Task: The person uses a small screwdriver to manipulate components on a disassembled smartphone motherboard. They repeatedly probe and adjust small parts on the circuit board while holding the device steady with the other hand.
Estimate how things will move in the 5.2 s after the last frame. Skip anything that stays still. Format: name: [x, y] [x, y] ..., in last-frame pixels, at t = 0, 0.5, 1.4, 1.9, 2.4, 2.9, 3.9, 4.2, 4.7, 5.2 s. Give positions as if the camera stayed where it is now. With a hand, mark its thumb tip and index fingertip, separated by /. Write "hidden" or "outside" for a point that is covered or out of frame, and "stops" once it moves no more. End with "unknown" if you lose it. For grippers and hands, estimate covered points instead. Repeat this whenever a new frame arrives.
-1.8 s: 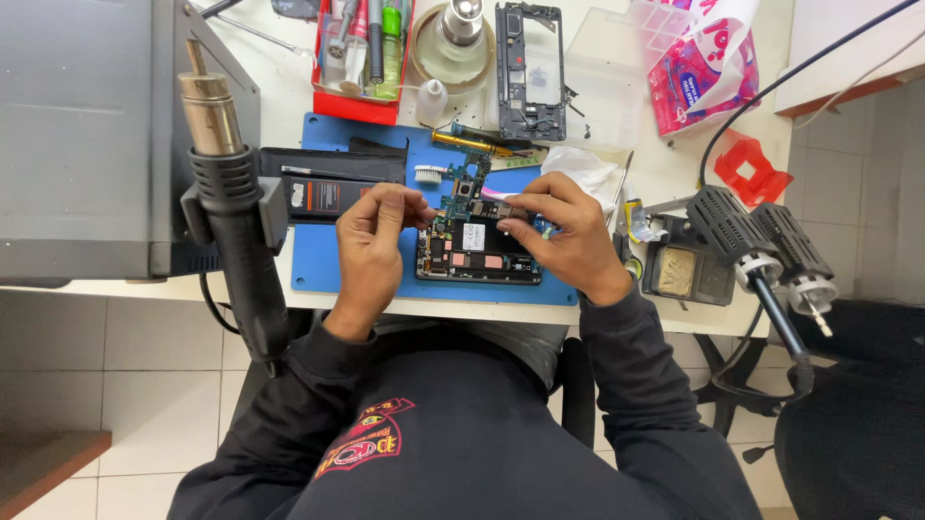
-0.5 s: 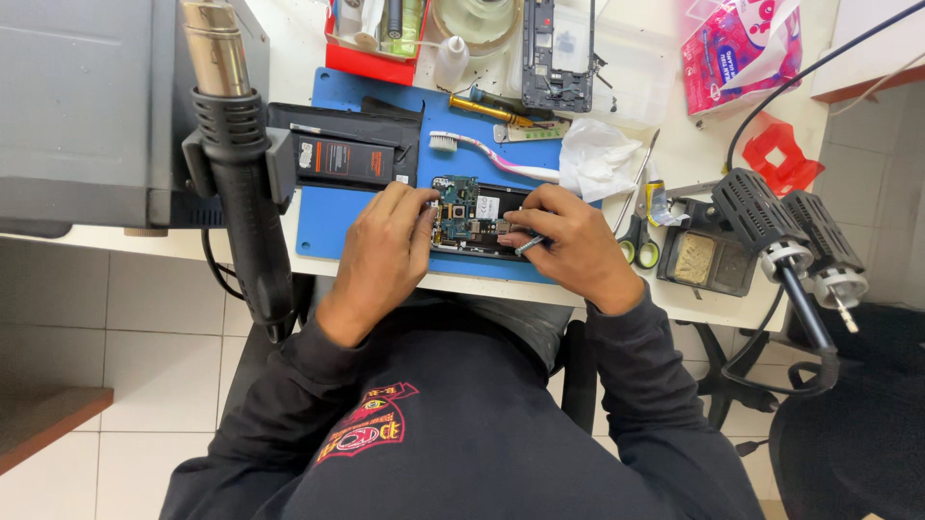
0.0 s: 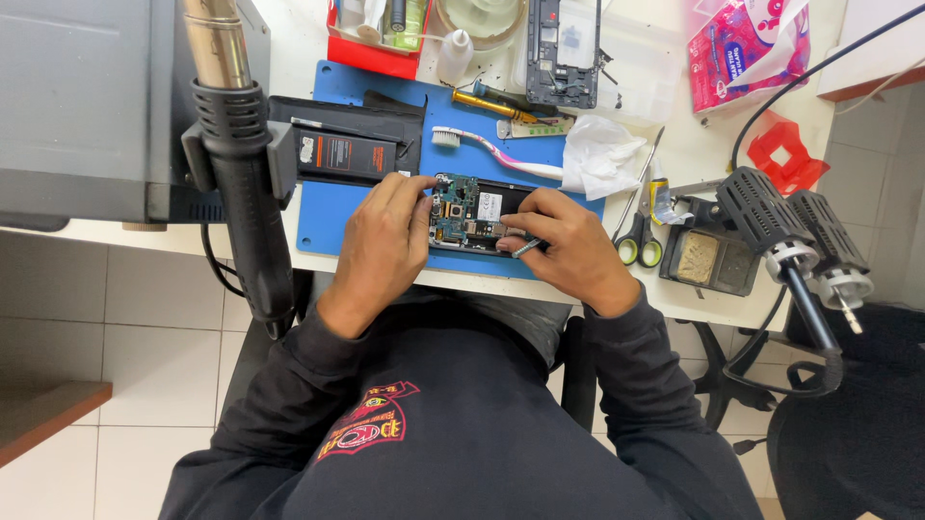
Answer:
blue-green smartphone motherboard: [464, 217] [460, 217] [460, 218] [458, 219] [459, 215] [456, 217] [525, 230] stops
teal metal tweezers: [529, 246] [522, 245] [516, 256] [514, 254] [522, 247] [512, 252] [618, 224] [638, 212] [607, 223] [582, 217]
left hand: [426, 195]/[437, 183] [430, 197]/[437, 191] [430, 200]/[439, 190] [426, 197]/[437, 189] [427, 196]/[437, 188] [426, 197]/[436, 190] [493, 239]/[500, 219] [490, 236]/[493, 226] stops
right hand: [503, 234]/[503, 225] [500, 233]/[499, 222] [499, 240]/[496, 229] [498, 239]/[496, 228] [506, 235]/[507, 223] [498, 237]/[497, 226] [586, 206]/[573, 193] [643, 195]/[598, 180] [585, 214]/[582, 206] [560, 208]/[557, 210]

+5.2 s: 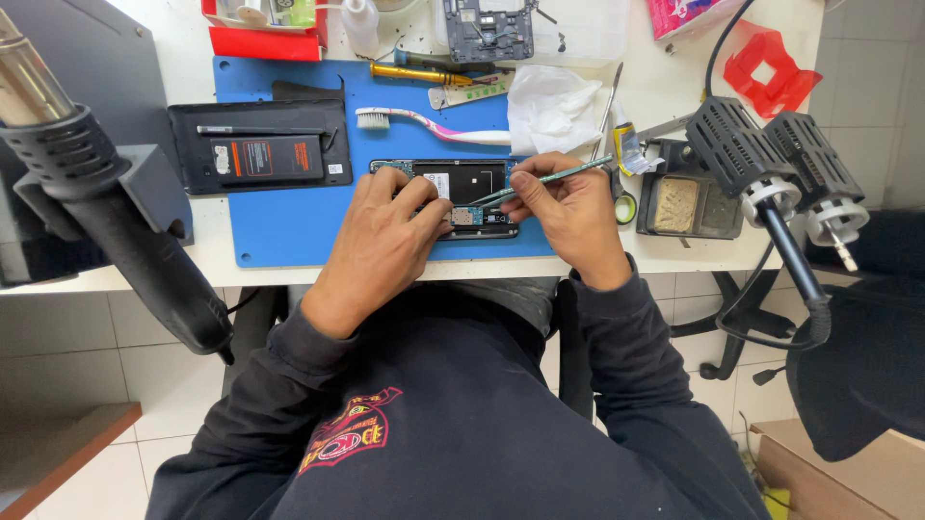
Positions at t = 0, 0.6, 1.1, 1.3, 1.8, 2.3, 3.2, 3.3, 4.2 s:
teal metal tweezers: [541, 182] [540, 180] [540, 180] [541, 182] [580, 197] [509, 254] [501, 259] [506, 260] [440, 256]
left hand: [447, 217]/[443, 211] [447, 218]/[445, 212] [447, 218]/[446, 214] [446, 217]/[442, 216] [448, 214]/[447, 210] [443, 213]/[445, 204] [463, 211]/[461, 212] [462, 212]/[459, 213] [401, 199]/[394, 175]
right hand: [514, 176]/[514, 177] [516, 170]/[513, 180] [516, 168]/[514, 181] [518, 172]/[516, 182] [556, 185]/[533, 198] [488, 233]/[484, 225] [488, 236]/[483, 222] [488, 240]/[482, 220] [421, 236]/[416, 221]

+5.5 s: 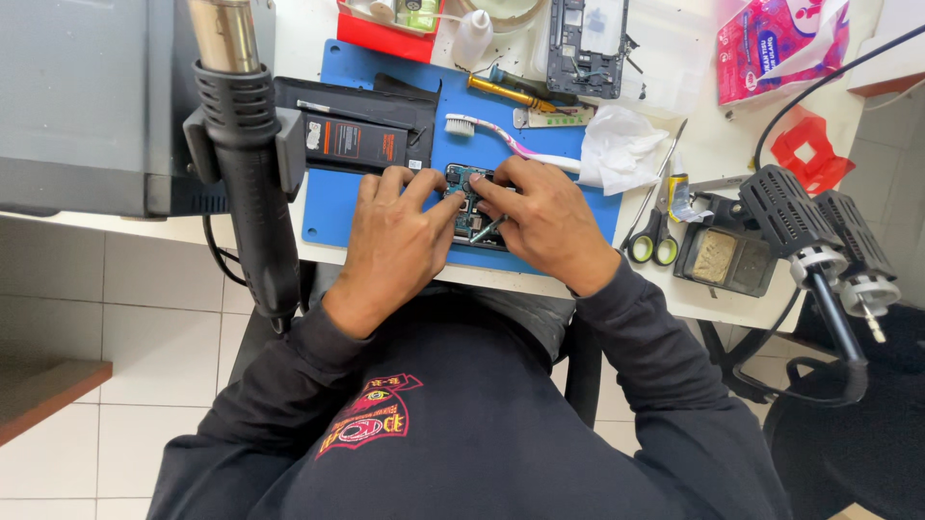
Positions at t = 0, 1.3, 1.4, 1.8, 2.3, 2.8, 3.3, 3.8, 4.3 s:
teal metal tweezers: [493, 225] [491, 218] [491, 219] [506, 234] [510, 253] [490, 279] [488, 275] [488, 275] [497, 279]
left hand: [453, 211]/[461, 200] [432, 211]/[450, 192] [433, 214]/[452, 194] [433, 213]/[455, 202] [433, 213]/[454, 200] [431, 213]/[452, 201] [429, 217]/[454, 202] [429, 217]/[454, 201] [444, 216]/[452, 196]
right hand: [482, 200]/[474, 184] [474, 197]/[470, 184] [475, 197]/[469, 183] [487, 205]/[475, 196] [491, 221]/[472, 211] [470, 246]/[460, 234] [466, 246]/[461, 234] [463, 250]/[459, 232] [472, 256]/[466, 235]

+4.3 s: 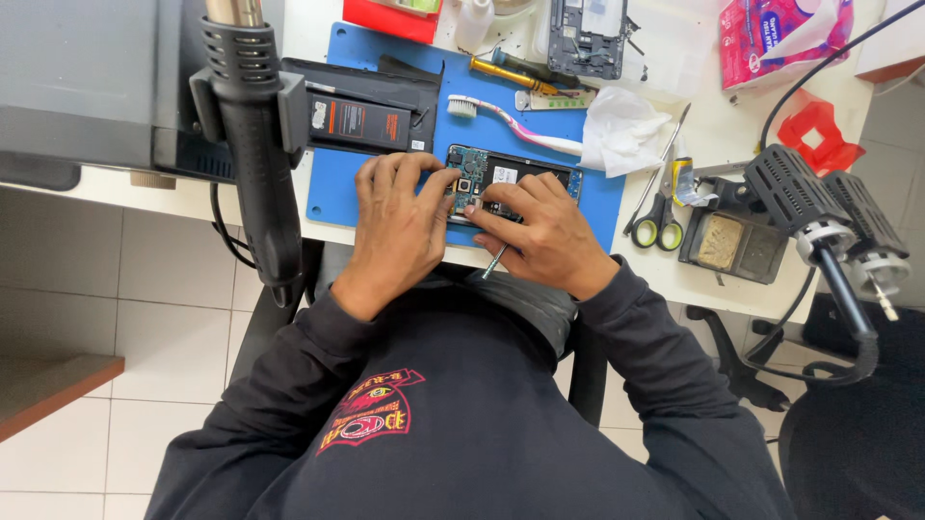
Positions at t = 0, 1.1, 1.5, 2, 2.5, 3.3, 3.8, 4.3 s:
teal metal tweezers: [499, 256] [502, 254] [503, 254] [502, 255] [525, 249] [527, 248] [584, 177] [519, 182]
left hand: [447, 194]/[455, 175] [454, 197]/[454, 175] [455, 200]/[454, 172] [455, 202]/[450, 163] [456, 202]/[455, 163] [436, 195]/[450, 154] stops
right hand: [474, 232]/[469, 212] [476, 230]/[470, 214] [476, 230]/[470, 214] [476, 231]/[468, 214] [500, 226]/[501, 213] [501, 224]/[501, 213] [567, 163]/[525, 152] [479, 189]/[479, 174]

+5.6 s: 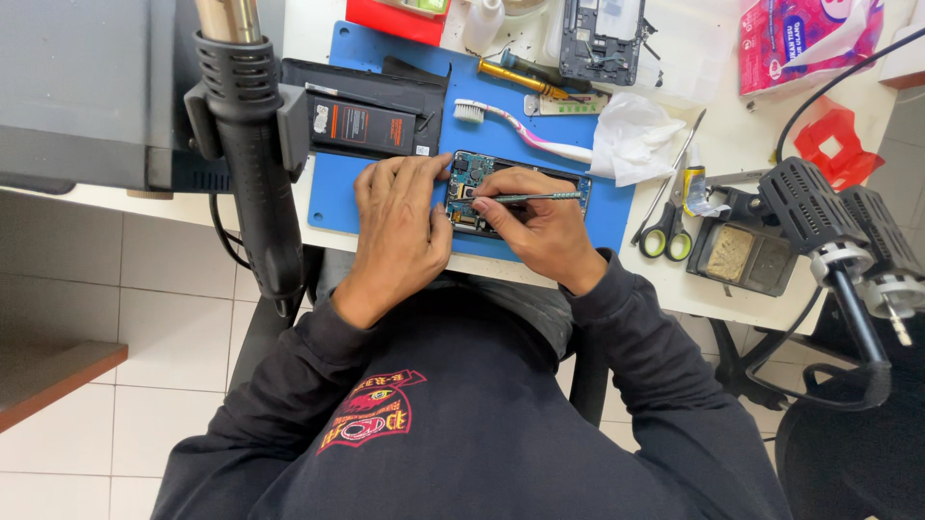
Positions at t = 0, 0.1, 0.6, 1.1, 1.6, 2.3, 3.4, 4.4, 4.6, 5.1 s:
blue-green smartphone motherboard: [468, 194] [468, 194] [468, 194] [468, 194] [478, 181] [493, 180] [487, 180] [490, 184] [487, 183] [481, 195]
teal metal tweezers: [517, 198] [517, 197] [518, 198] [544, 180] [577, 165] [591, 193] [545, 156] [584, 120] [571, 130] [550, 154]
left hand: [437, 214]/[453, 158] [439, 214]/[452, 159] [440, 215]/[451, 157] [466, 238]/[448, 161] [461, 206]/[438, 176] [467, 193]/[456, 166] [450, 172]/[460, 161] [491, 224]/[453, 169] [492, 224]/[453, 165] [489, 242]/[454, 176]
right hand: [477, 197]/[480, 197] [476, 198]/[481, 196] [478, 199]/[481, 195] [501, 187]/[503, 175] [541, 167]/[539, 154] [550, 188]/[555, 179] [500, 154]/[503, 152] [560, 113]/[551, 105] [540, 122]/[536, 115] [519, 141]/[518, 125]

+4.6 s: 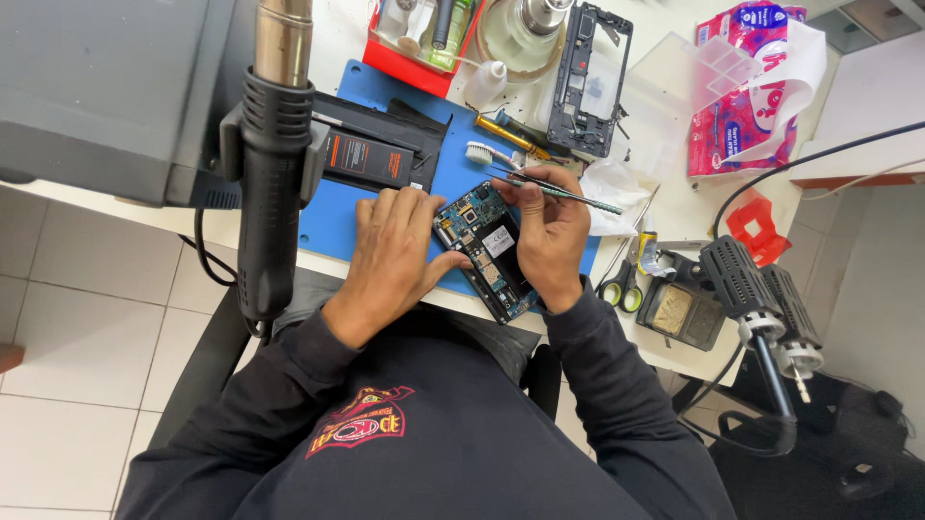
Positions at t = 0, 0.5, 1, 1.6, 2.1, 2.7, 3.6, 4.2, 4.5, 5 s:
blue-green smartphone motherboard: [474, 227] [467, 237] [483, 242] [495, 233] [488, 215] [484, 214] [479, 213] [478, 213] [482, 211] [514, 216]
opened black smartphone body: [494, 251] [487, 257] [502, 256] [513, 245] [506, 238] [504, 237] [497, 237] [493, 238] [497, 236] [526, 239]
teal metal tweezers: [555, 191] [535, 209] [566, 186] [588, 193] [570, 235] [541, 234] [533, 245] [534, 239] [544, 239] [589, 234]
left hand: [473, 264]/[444, 206] [468, 281]/[443, 216] [481, 286]/[462, 218] [489, 252]/[481, 219] [481, 235]/[478, 207] [470, 219]/[474, 199] [473, 231]/[472, 207] [475, 233]/[473, 205] [482, 238]/[477, 207] [518, 253]/[507, 213]
right hand: [529, 180]/[525, 173] [509, 194]/[508, 180] [546, 177]/[541, 167] [571, 179]/[565, 168] [532, 217]/[535, 211] [508, 215]/[507, 209] [497, 227]/[493, 219] [498, 225]/[501, 216] [509, 225]/[507, 216] [570, 230]/[569, 223]

